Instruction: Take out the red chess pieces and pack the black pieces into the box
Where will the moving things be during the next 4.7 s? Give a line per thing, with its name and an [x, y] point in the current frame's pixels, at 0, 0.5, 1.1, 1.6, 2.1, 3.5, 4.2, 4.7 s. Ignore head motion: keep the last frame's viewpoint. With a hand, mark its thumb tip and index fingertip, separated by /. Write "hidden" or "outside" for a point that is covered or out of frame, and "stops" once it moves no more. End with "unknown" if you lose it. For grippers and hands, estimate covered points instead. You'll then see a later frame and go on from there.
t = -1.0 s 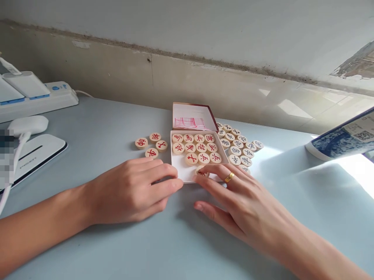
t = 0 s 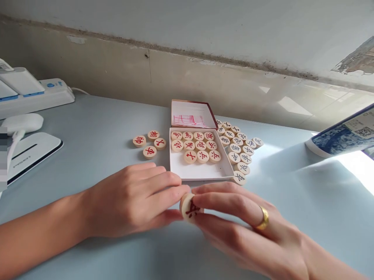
left hand: [182, 208]/[186, 195] [185, 222]/[197, 198] [179, 211]/[199, 200] [182, 208]/[195, 194] [187, 209]/[201, 193] [154, 159]/[160, 157] [168, 183]/[173, 176] [168, 181]/[176, 170]
right hand: [205, 216]/[191, 222] [209, 216]/[192, 229] [202, 216]/[191, 217] [208, 205]/[200, 208] [191, 218]/[205, 230] [202, 181]/[196, 172] [200, 187]/[195, 171] [198, 187]/[202, 165]

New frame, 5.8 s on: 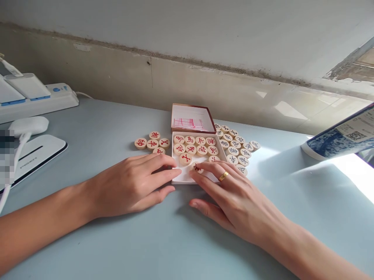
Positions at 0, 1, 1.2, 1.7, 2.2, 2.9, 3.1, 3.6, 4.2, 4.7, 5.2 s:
round wooden chess piece with red character: [198, 167] [174, 182] [162, 177] [162, 165] [163, 159] stops
round wooden chess piece with red character: [214, 159] [214, 159] [214, 159] [208, 160] [202, 161] [201, 162] [200, 162] [199, 163] [195, 172] hidden hidden
left hand: [169, 183]/[179, 177] [164, 184]/[171, 189] [155, 177]/[159, 183] [160, 169]/[162, 170] [165, 174]/[170, 173] [167, 186]/[175, 185] [166, 186]/[175, 185] [166, 186]/[175, 185] [164, 181]/[183, 182] [167, 195]/[183, 194] [152, 160]/[158, 160]
right hand: [190, 201]/[191, 179] [206, 249]/[191, 240] [215, 224]/[208, 226] [196, 198]/[197, 177] [195, 197]/[194, 177] [196, 196]/[194, 174] [197, 195]/[195, 173] [198, 193]/[191, 171] [204, 201]/[190, 182] [215, 225]/[186, 198] [200, 186]/[196, 170]

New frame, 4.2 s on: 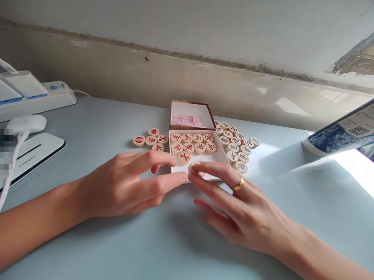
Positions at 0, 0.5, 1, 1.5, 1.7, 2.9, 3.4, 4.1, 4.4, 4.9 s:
round wooden chess piece with red character: [195, 169] hidden hidden hidden hidden [149, 152] stops
round wooden chess piece with red character: [183, 157] [183, 157] [183, 157] [183, 157] [183, 157] [183, 157] [185, 158] [186, 158] [193, 166] [196, 166]
left hand: [164, 178]/[183, 179] [167, 192]/[183, 191] [151, 157]/[158, 158] [158, 161]/[161, 161] [154, 161]/[161, 160] [160, 168]/[153, 178] [160, 169]/[161, 167] [162, 181]/[176, 178] stops
right hand: [204, 198]/[190, 179] [215, 221]/[186, 194] [201, 183]/[197, 167] [197, 187]/[196, 167] [198, 187]/[196, 168] [194, 188]/[193, 162] [186, 187]/[188, 157] [189, 196]/[185, 167] [191, 198]/[185, 174] [193, 196]/[190, 175]

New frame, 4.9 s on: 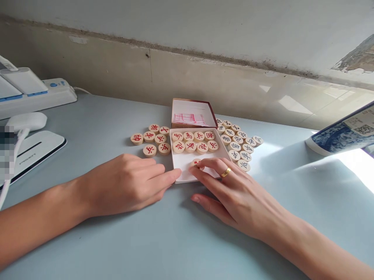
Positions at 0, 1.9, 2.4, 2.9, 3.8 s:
round wooden chess piece with red character: [197, 164] [163, 166] [161, 165] [158, 162] [154, 156]
round wooden chess piece with red character: [202, 146] [202, 146] [202, 146] [202, 146] [202, 158]
left hand: [164, 181]/[179, 175] [151, 168]/[158, 171] [159, 175]/[154, 180] [156, 161]/[163, 163] [165, 183]/[178, 186]
right hand: [194, 194]/[191, 173] [207, 203]/[203, 194] [194, 194]/[191, 172] [197, 190]/[197, 161] [197, 189]/[200, 171]

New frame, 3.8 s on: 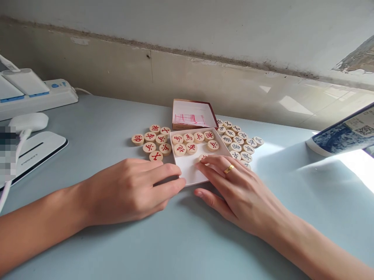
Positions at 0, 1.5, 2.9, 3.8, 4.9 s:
round wooden chess piece with red character: [203, 159] [197, 215] [167, 160] [168, 153] [168, 153]
round wooden chess piece with red character: [213, 145] [213, 145] [213, 145] [213, 145] [203, 156]
left hand: [166, 184]/[179, 186] [188, 217]/[198, 218] [163, 166]/[165, 161] [163, 178]/[162, 185] [163, 170]/[166, 173]
right hand: [198, 190]/[200, 171] [207, 253]/[204, 247] [197, 194]/[193, 176] [196, 184]/[186, 178] [192, 190]/[199, 162]

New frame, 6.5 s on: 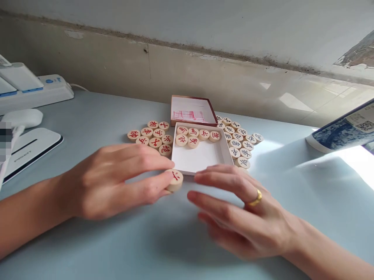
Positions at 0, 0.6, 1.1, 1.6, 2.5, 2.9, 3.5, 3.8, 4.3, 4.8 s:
round wooden chess piece with red character: [174, 180] [166, 167] [166, 157] stops
left hand: [161, 184]/[171, 188] [160, 174]/[161, 178] [160, 172]/[165, 175] [152, 247]/[155, 220] [162, 187]/[148, 202] [158, 187]/[152, 200] [158, 187]/[148, 202] [162, 190]/[146, 204] [158, 189]/[154, 200] [159, 187]/[145, 204]
right hand: [210, 206]/[188, 199] [202, 183]/[192, 173] stops

